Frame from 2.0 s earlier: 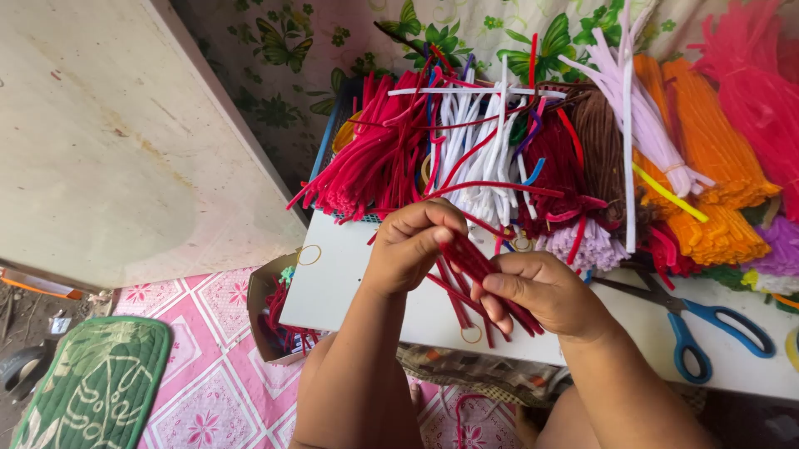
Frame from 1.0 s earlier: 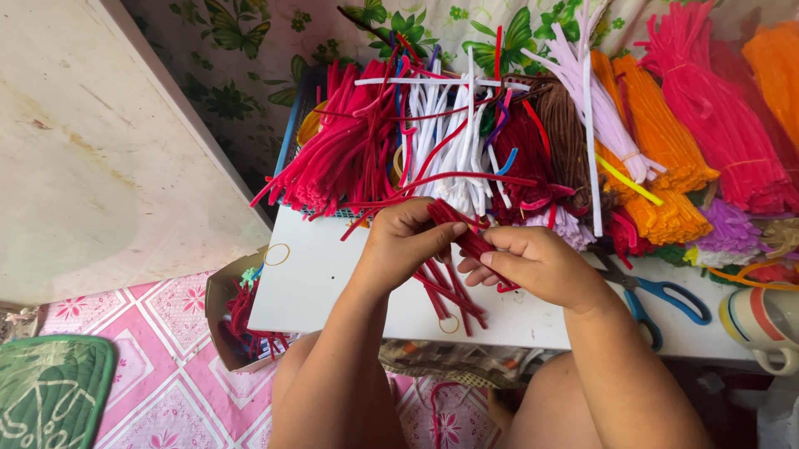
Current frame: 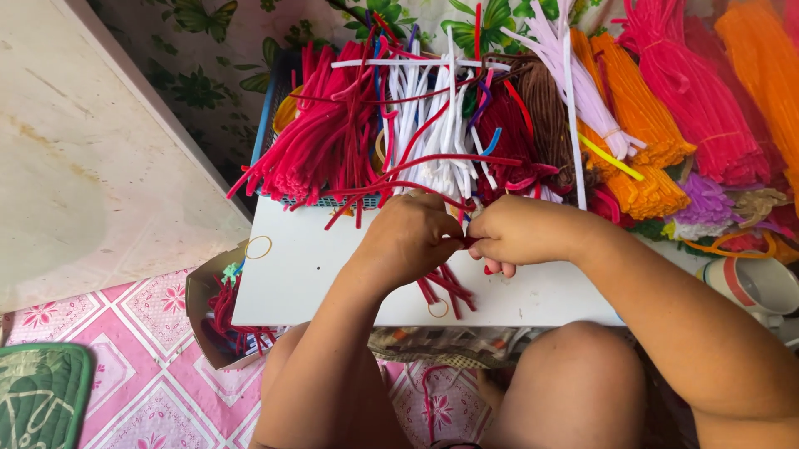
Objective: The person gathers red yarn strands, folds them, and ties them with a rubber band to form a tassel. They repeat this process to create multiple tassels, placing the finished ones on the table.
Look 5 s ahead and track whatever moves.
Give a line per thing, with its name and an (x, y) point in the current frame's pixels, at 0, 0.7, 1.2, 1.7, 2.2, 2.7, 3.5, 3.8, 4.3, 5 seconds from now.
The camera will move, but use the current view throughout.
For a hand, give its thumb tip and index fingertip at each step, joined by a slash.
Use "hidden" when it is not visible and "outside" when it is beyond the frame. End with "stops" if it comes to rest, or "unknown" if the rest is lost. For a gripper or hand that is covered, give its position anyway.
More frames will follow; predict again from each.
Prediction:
bunch of short red pipe cleaners: (464, 242) (464, 229) (461, 225) (462, 212) (465, 217) (455, 243) (312, 177) (331, 175) (448, 207) (426, 184)
long red pipe cleaner: (399, 183) (399, 183) (399, 183) (399, 183) (399, 183) (399, 183) (357, 168) (436, 162) (448, 136) (449, 211)
left hand: (458, 241)/(459, 239) (457, 233)/(456, 234) (461, 201)/(459, 207) (465, 186)/(464, 187) (482, 206)/(479, 226) (479, 230)/(458, 253) (324, 157)/(331, 168) (339, 157)/(349, 164) (460, 203)/(454, 223) (443, 188)/(446, 189)
right hand: (475, 251)/(478, 261) (478, 231)/(480, 233) (465, 205)/(469, 222) (443, 215)/(452, 241) (453, 243)/(451, 256) (464, 209)/(448, 210) (369, 186)/(371, 186) (434, 115)/(437, 109) (462, 152)/(462, 116) (469, 221)/(462, 232)

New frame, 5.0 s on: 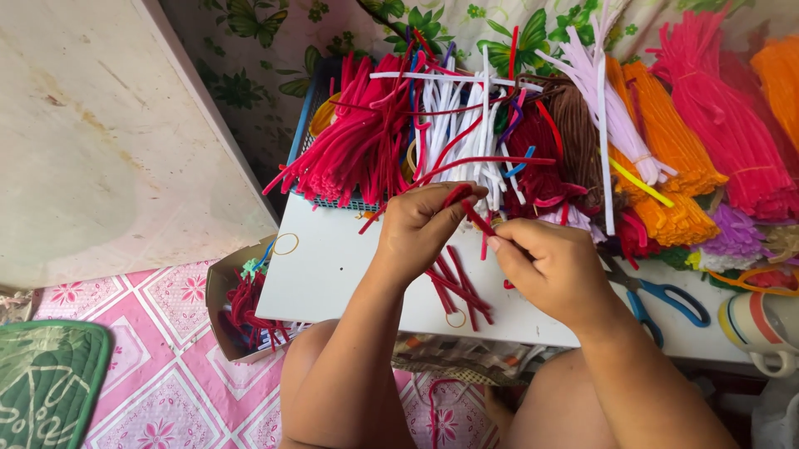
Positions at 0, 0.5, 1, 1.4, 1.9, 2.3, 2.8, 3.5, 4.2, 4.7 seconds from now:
bunch of short red pipe cleaners: (459, 197) (475, 209) (466, 205) (434, 186) (438, 192) (416, 184) (421, 186) (490, 221) (527, 280) (543, 308)
long red pipe cleaner: (482, 224) (481, 209) (483, 219) (536, 234) (560, 234) (527, 222) (545, 222) (502, 299) (558, 229) (577, 274)
left hand: (476, 203)/(479, 203) (476, 218)/(467, 231) (471, 216)/(456, 231) (438, 193)/(416, 214) (445, 197)/(425, 215) (422, 195)/(409, 216) (428, 196)/(412, 212) (484, 235)/(480, 230) (528, 289)/(512, 294) (555, 313)/(550, 334)
right hand: (499, 236)/(491, 247) (499, 216)/(496, 231) (497, 251)/(500, 228) (660, 320)/(645, 293) (743, 267)/(727, 257) (678, 242)/(694, 188) (690, 240)/(728, 185) (511, 202)/(493, 189) (611, 156)/(580, 160) (552, 256)/(543, 228)

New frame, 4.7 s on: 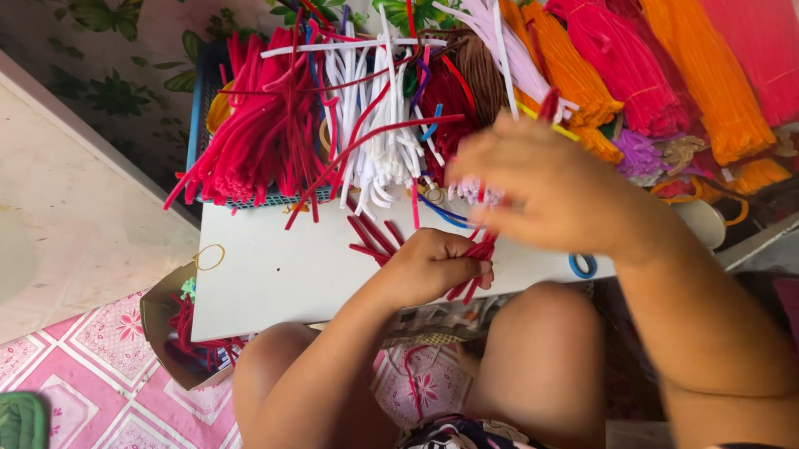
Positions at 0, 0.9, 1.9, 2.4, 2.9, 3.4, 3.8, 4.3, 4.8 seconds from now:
bunch of short red pipe cleaners: (474, 262) (443, 276) (444, 281) (454, 274) (461, 260) (437, 227) (430, 212) (429, 200) (445, 203)
long red pipe cleaner: (497, 222) (460, 249) (495, 266) (558, 294) (436, 221) (388, 190) (418, 197) (342, 161) hidden
left hand: (486, 264)/(486, 285) (461, 260)/(462, 269) (470, 262)/(476, 268) (476, 255)/(471, 265) (469, 246)/(462, 244) (439, 202)/(434, 204) (405, 206)/(405, 195) (414, 218)/(410, 217) (436, 208)/(431, 213)
right hand: (467, 210)/(454, 184) (477, 255)/(487, 253) (484, 263)/(468, 256) (491, 240)/(471, 243) (474, 234)/(480, 231) (441, 210)/(445, 214) (449, 207)/(446, 211) (449, 194)/(441, 198) (420, 236)/(412, 227)

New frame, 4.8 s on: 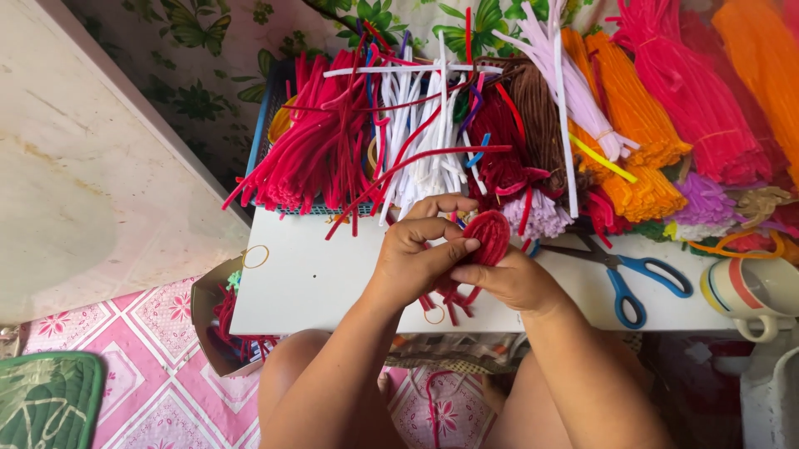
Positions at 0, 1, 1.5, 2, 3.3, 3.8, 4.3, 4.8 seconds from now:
bunch of short red pipe cleaners: (486, 238) (457, 259) (466, 266) (460, 303) (451, 302) (472, 287) (463, 284) (483, 262)
long red pipe cleaner: hidden hidden hidden hidden hidden (501, 265) (512, 236) (526, 257)
left hand: (476, 244)/(470, 248) (448, 266)/(447, 243) (453, 272)/(446, 272) (493, 294)/(499, 309) (491, 288)/(498, 294) (495, 272)/(502, 282) (490, 263)/(498, 273) (492, 274)/(478, 285)
right hand: (456, 268)/(450, 258) (468, 268)/(484, 267) (483, 265)/(493, 266) (487, 279)/(468, 267) (486, 280)/(500, 284) (508, 261)/(497, 251) (528, 233)/(531, 235) (496, 241)/(498, 242)

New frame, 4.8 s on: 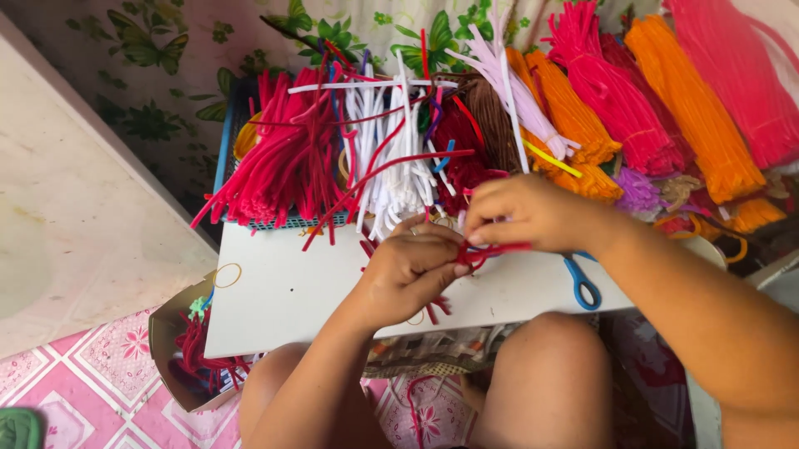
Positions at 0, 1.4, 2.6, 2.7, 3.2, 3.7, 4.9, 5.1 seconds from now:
bunch of short red pipe cleaners: (459, 258) (441, 248) (450, 226) (451, 231) (440, 242) (442, 276) (301, 273) (301, 273)
long red pipe cleaner: (497, 249) (468, 201) (459, 284) (452, 289) (431, 302) (421, 340) (280, 308) (280, 308)
bunch of short red pipe cleaners: (434, 306) (434, 306) (434, 306) (434, 306) (434, 306) (434, 306) (434, 306) (412, 265)
left hand: (469, 267)/(457, 280) (450, 228)/(458, 243) (463, 246)/(458, 254) (464, 251)/(456, 260) (446, 250)/(442, 259) (462, 279)/(460, 280) (365, 273)/(366, 268) (377, 259)/(363, 245)
right hand: (469, 237)/(471, 239) (470, 217)/(468, 214) (449, 273)/(451, 287) (465, 264)/(462, 266) (450, 226)/(448, 206) (464, 243)/(447, 239) (433, 269)/(437, 270) (431, 272)/(435, 275)

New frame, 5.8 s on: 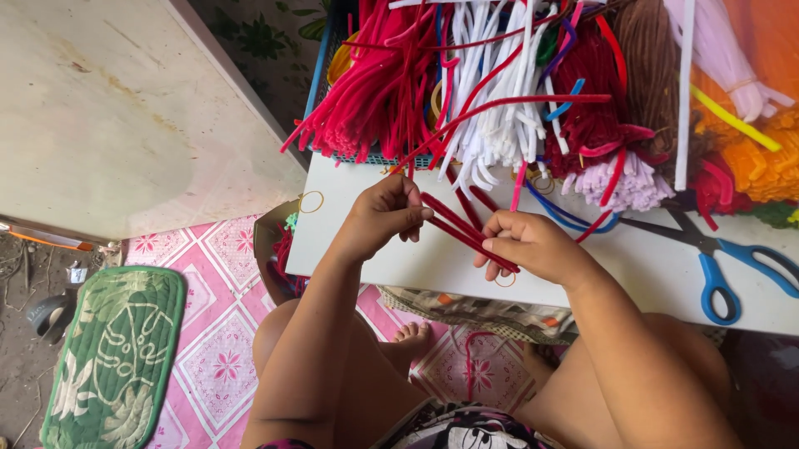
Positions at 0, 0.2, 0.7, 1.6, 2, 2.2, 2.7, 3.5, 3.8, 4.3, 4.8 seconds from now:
bunch of short red pipe cleaners: (464, 232) (463, 236) (469, 242) (481, 235) (479, 246) (487, 265) (509, 271) (511, 268) (527, 251) (516, 280) (440, 288)
left hand: (430, 216)/(423, 208) (435, 218)/(432, 202) (436, 220)/(436, 213) (469, 227)/(461, 232) (465, 225)/(463, 199) (482, 251)/(480, 245) (492, 257)/(495, 260) (514, 227)/(511, 236) (520, 217)/(517, 222) (533, 247)/(516, 273) (482, 267)/(458, 289)
right hand: (485, 246)/(483, 248) (484, 250)/(481, 255) (481, 253)/(468, 259) (478, 250)/(475, 271) (488, 256)/(488, 271) (491, 263)/(490, 272) (518, 268)/(517, 275) (509, 230)/(503, 246) (496, 256)/(497, 266) (529, 272)/(523, 271) (467, 251)/(458, 249)

